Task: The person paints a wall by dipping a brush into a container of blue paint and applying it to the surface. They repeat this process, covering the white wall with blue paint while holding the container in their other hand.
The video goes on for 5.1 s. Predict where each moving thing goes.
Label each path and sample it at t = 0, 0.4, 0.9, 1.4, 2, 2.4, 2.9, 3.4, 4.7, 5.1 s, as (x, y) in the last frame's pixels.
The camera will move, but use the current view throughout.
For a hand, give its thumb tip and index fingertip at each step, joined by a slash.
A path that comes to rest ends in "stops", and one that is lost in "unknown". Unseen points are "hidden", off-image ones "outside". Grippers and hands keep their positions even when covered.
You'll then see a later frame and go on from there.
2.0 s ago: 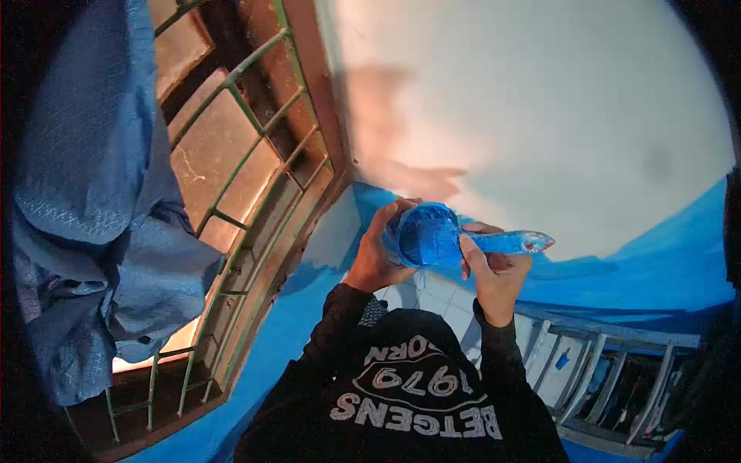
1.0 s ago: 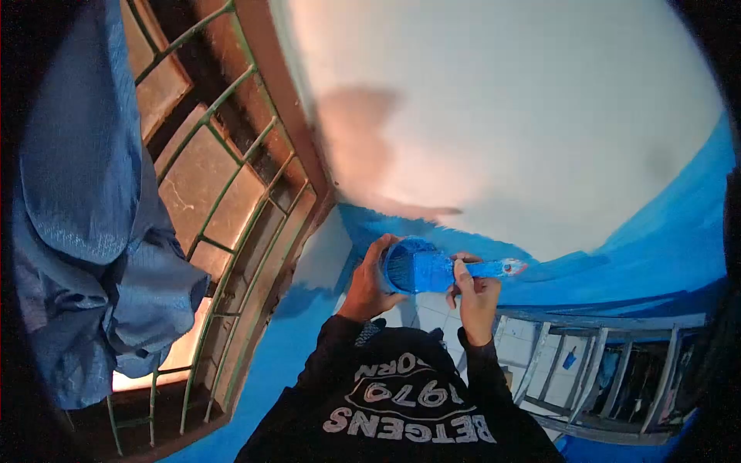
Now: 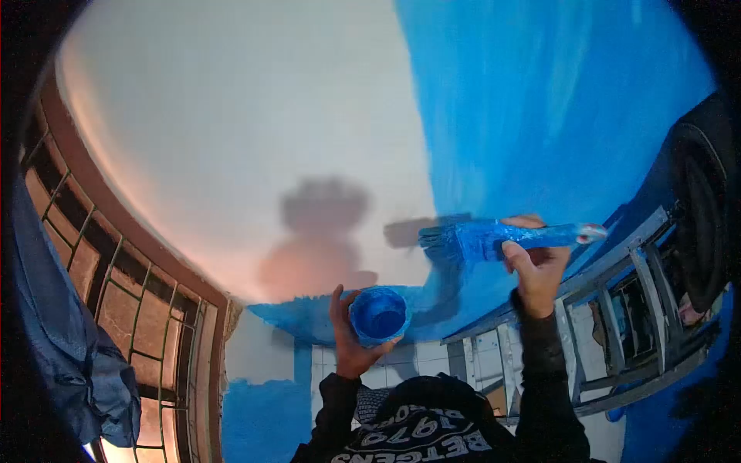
small plastic cup of blue paint: (379, 316) (433, 330) (426, 353) (438, 354) (419, 364) (417, 362) (423, 361) (419, 361) (403, 364) (405, 359)
blue paint-covered paintbrush: (505, 238) (492, 221) (463, 276) (524, 211) (458, 288) (539, 201) (464, 287) (463, 274) (485, 273) (459, 275)
left hand: (402, 340)/(338, 288) (446, 349)/(408, 313) (445, 366)/(402, 335) (450, 369)/(413, 339) (435, 376)/(393, 354) (433, 373)/(391, 349) (439, 374)/(399, 347) (435, 374)/(393, 348) (419, 375)/(377, 352) (421, 372)/(380, 346)
right hand: (511, 235)/(508, 220) (498, 223)/(491, 193) (477, 285)/(461, 275) (526, 208)/(519, 193) (467, 296)/(452, 284) (537, 191)/(536, 187) (476, 290)/(460, 287) (472, 276)/(460, 258) (481, 274)/(481, 266) (470, 281)/(459, 264)

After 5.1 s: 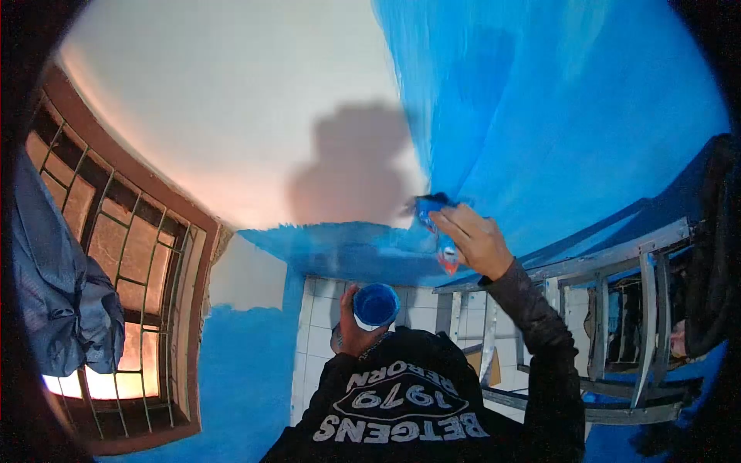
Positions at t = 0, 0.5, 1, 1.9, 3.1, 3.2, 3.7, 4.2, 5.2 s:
small plastic cup of blue paint: (375, 306) (385, 307) (348, 316) (343, 324) (362, 312) (363, 314) (367, 323) (345, 318) (344, 324)
blue paint-covered paintbrush: (438, 226) (462, 210) (426, 255) (425, 243) (453, 229) (480, 210) (454, 189) (437, 219) (416, 231)
left hand: (390, 323)/(351, 288) (396, 327)/(363, 291) (364, 334)/(327, 297) (354, 348)/(326, 301) (371, 332)/(343, 291) (372, 333)/(346, 293) (374, 344)/(350, 303) (357, 339)/(328, 297) (354, 343)/(327, 303)
right hand: (451, 236)/(438, 213) (466, 223)/(453, 205) (435, 271)/(420, 249) (435, 256)/(417, 230) (462, 243)/(444, 216) (495, 217)/(483, 186) (463, 202)/(444, 181) (450, 229)/(424, 200) (431, 245)/(404, 220)

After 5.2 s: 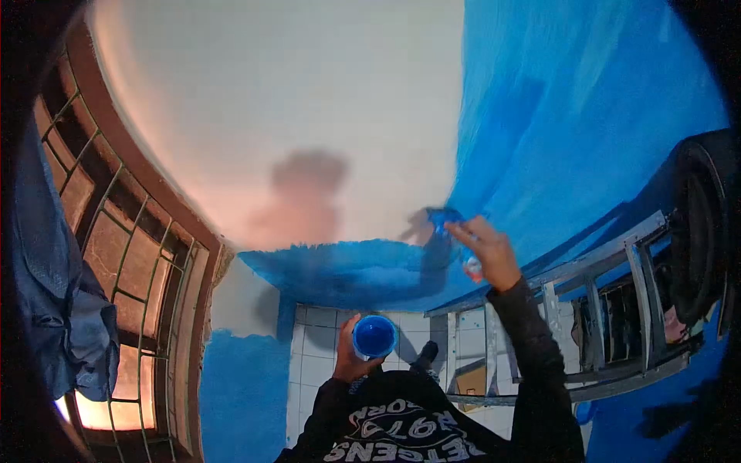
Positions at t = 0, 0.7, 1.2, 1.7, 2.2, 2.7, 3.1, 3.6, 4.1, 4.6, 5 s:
small plastic cup of blue paint: (374, 337) (368, 326) (376, 315) (378, 293) (375, 305) (368, 324) (356, 331) (353, 333) (357, 334) (353, 329) (353, 327)
blue paint-covered paintbrush: (455, 237) (459, 231) (451, 247) (443, 282) (401, 311) (390, 326) (383, 321) (363, 330) (363, 334) (377, 332) (380, 345)
left hand: (384, 356)/(356, 318) (379, 346)/(350, 308) (385, 333)/(360, 294) (388, 315)/(351, 268) (386, 324)/(358, 284) (378, 343)/(353, 305) (367, 348)/(340, 311) (367, 350)/(341, 315) (366, 348)/(340, 318) (366, 347)/(331, 311) (367, 348)/(321, 306)
right hand: (467, 249)/(447, 227) (470, 243)/(458, 223) (461, 265)/(447, 234) (438, 294)/(443, 271) (397, 317)/(399, 301) (388, 328)/(387, 314) (379, 324)/(383, 316) (359, 336)/(358, 320) (356, 337)/(357, 322) (367, 338)/(369, 327) (382, 345)/(370, 327)

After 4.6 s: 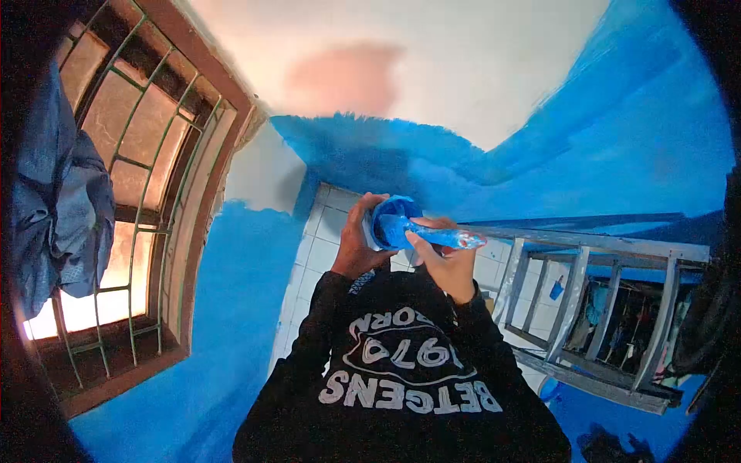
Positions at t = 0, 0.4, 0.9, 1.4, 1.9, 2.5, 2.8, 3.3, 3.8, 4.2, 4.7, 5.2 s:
small plastic cup of blue paint: (393, 222) (394, 220) (389, 215) (389, 218) (401, 235) (396, 235) (392, 235) (393, 233) (387, 234) (382, 226) (405, 222) (388, 216)
blue paint-covered paintbrush: (424, 234) (426, 250) (424, 247) (486, 190) (534, 159) (470, 196) (467, 192) (542, 150) (517, 179) (493, 175) (607, 129) (478, 201)
left hand: (400, 248)/(373, 194) (401, 248)/(363, 186) (397, 244)/(359, 180) (397, 242)/(358, 186) (408, 260)/(378, 201) (404, 259)/(372, 203) (398, 259)/(365, 203) (402, 256)/(367, 200) (396, 258)/(361, 204) (391, 248)/(354, 196) (409, 247)/(382, 189) (397, 238)/(364, 186)
right hand: (411, 238)/(416, 225) (426, 250)/(421, 226) (430, 257)/(414, 239) (487, 210)/(492, 183) (531, 173)/(535, 145) (477, 211)/(465, 192) (471, 204)/(462, 182) (542, 164)/(545, 134) (518, 194)/(520, 164) (494, 194)/(491, 166) (598, 143)/(611, 113) (486, 216)/(472, 194)

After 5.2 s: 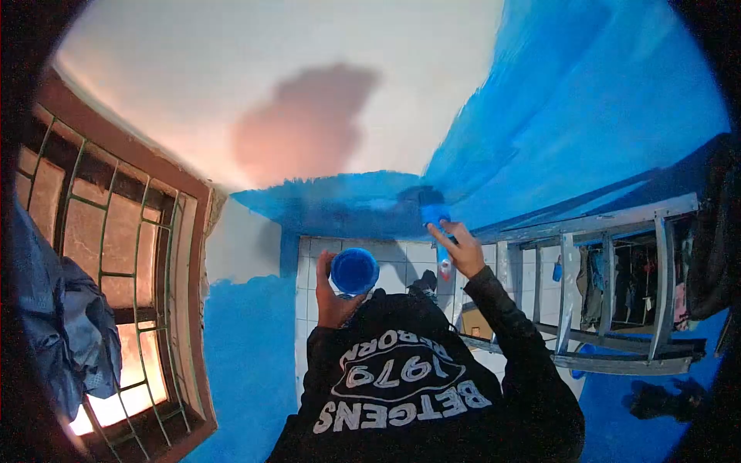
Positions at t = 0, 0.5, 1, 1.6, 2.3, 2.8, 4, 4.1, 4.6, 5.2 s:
small plastic cup of blue paint: (353, 272) (362, 271) (372, 276) (379, 274) (409, 270) (409, 275) (391, 288) (395, 286) (399, 291) (378, 299)
blue paint-covered paintbrush: (439, 231) (466, 196) (544, 167) (483, 196) (475, 206) (460, 206) (444, 208) (456, 203) (441, 219) (429, 201)
left hand: (368, 289)/(324, 251) (375, 290)/(332, 249) (384, 297)/(345, 254) (395, 293)/(345, 256) (424, 286)/(379, 249) (421, 295)/(378, 254) (406, 304)/(361, 273) (408, 302)/(365, 268) (412, 308)/(370, 272) (397, 314)/(348, 285)
right hand: (451, 242)/(430, 227) (470, 213)/(459, 185) (548, 176)/(557, 154) (490, 212)/(482, 185) (485, 227)/(473, 208) (464, 221)/(456, 201) (447, 223)/(442, 201) (458, 216)/(452, 192) (448, 231)/(436, 217) (434, 213)/(425, 193)

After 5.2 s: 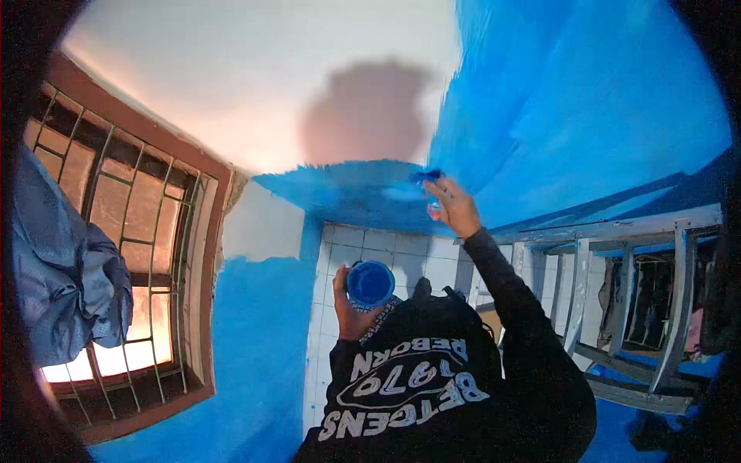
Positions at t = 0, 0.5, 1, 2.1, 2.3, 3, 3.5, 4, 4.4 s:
small plastic cup of blue paint: (369, 285) (377, 275) (368, 271) (395, 259) (402, 256) (366, 249) (336, 248) (340, 245) (350, 243)
blue paint-covered paintbrush: (431, 192) (466, 114) (462, 215) (536, 158) (585, 132) (445, 193) outside (558, 85) (460, 152)
left hand: (387, 301)/(341, 267) (391, 293)/(348, 253) (384, 287)/(341, 250) (407, 277)/(368, 238) (415, 275)/(377, 231) (376, 273)/(342, 223) (345, 273)/(316, 223) (353, 268)/(320, 220) (361, 265)/(329, 217)
right hand: (436, 204)/(427, 183) (484, 118)/(456, 80) (474, 237)/(463, 212) (528, 180)/(532, 141) (577, 158)/(581, 123) (462, 209)/(433, 190) (495, 24)/outside (526, 100)/(575, 83) (457, 157)/(474, 144)

